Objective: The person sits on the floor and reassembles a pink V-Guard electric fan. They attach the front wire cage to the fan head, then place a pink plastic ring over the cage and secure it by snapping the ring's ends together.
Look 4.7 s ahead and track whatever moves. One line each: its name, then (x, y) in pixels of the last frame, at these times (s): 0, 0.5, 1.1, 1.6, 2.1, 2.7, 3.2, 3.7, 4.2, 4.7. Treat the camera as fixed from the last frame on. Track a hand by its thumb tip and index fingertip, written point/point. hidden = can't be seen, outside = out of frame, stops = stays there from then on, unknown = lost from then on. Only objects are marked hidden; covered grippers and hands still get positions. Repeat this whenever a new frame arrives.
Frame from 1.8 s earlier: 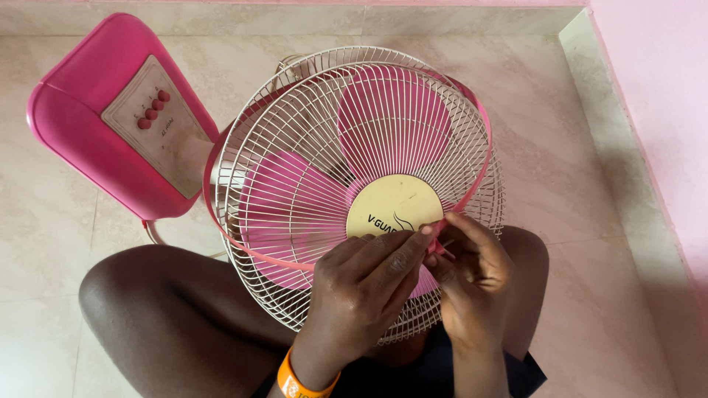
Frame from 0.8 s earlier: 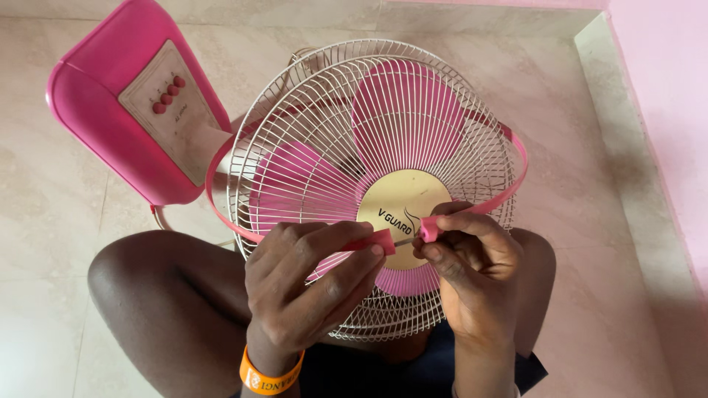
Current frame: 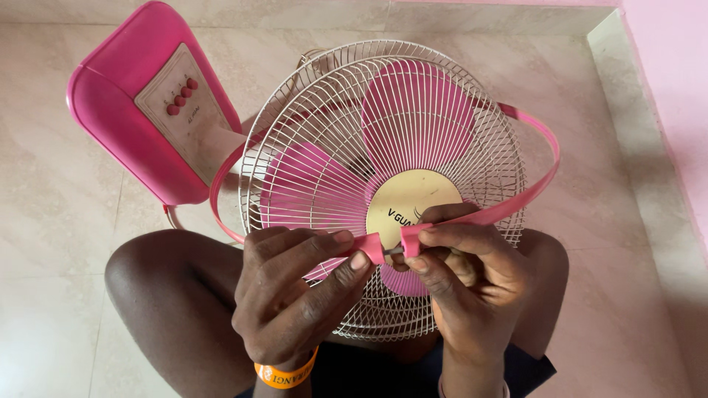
left hand: (379, 259)/(361, 257) (370, 249)/(347, 247) (375, 259)/(350, 260) (429, 268)/(415, 250) (416, 259)/(399, 231) (414, 262)/(400, 234) (417, 257)/(401, 236) (409, 261)/(395, 238) (410, 268)/(386, 246) (394, 266)/(384, 249)
right hand: (418, 259)/(432, 235) (398, 256)/(414, 235) (405, 263)/(410, 238) (463, 257)/(465, 243) (435, 258)/(445, 241) (444, 258)/(450, 242) (439, 256)/(445, 242) (443, 262)/(449, 246) (439, 260)/(444, 248) (442, 266)/(446, 250)

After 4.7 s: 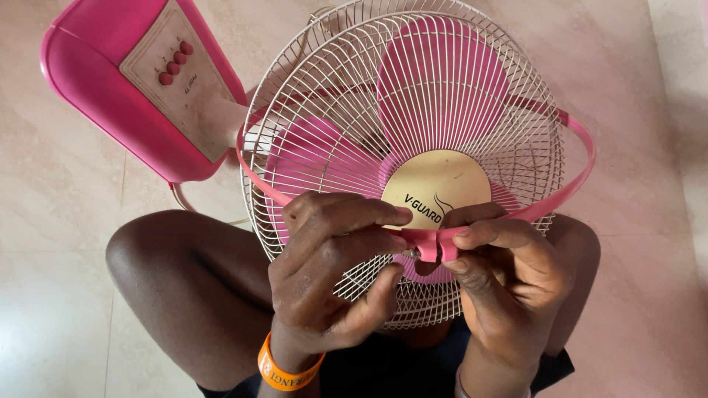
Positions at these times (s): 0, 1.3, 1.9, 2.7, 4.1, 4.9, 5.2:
left hand: (406, 263)/(395, 244) (411, 266)/(398, 246) (421, 259)/(405, 241) (415, 237)/(406, 229) (425, 249)/(411, 229) (421, 246)/(419, 233) (429, 251)/(419, 234)
right hand: (459, 261)/(464, 243) (452, 260)/(456, 242) (448, 259)/(453, 241) (433, 231)/(432, 215) (438, 233)/(436, 214) (444, 236)/(442, 214) (444, 236)/(442, 216)

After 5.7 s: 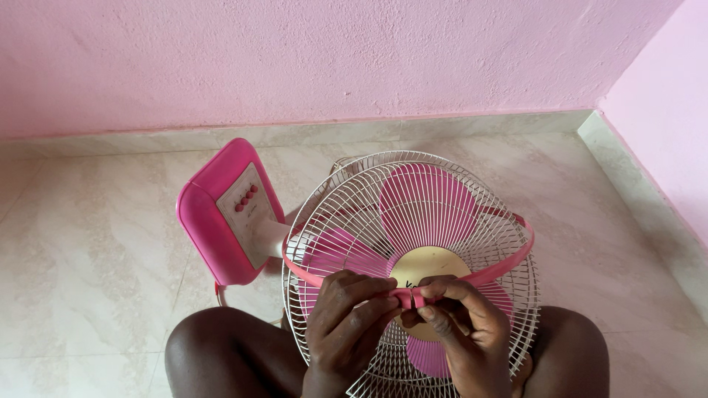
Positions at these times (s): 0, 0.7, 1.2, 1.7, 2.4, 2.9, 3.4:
pink plastic ring: (480, 277) (482, 277) (483, 278) (482, 278) (482, 282) (485, 288) (479, 298)
left hand: (406, 309)/(390, 295) (408, 300)/(391, 290) (409, 306)/(393, 294) (410, 303)/(394, 291) (407, 312)/(395, 284) (415, 315)/(403, 288) (414, 326)/(400, 296)

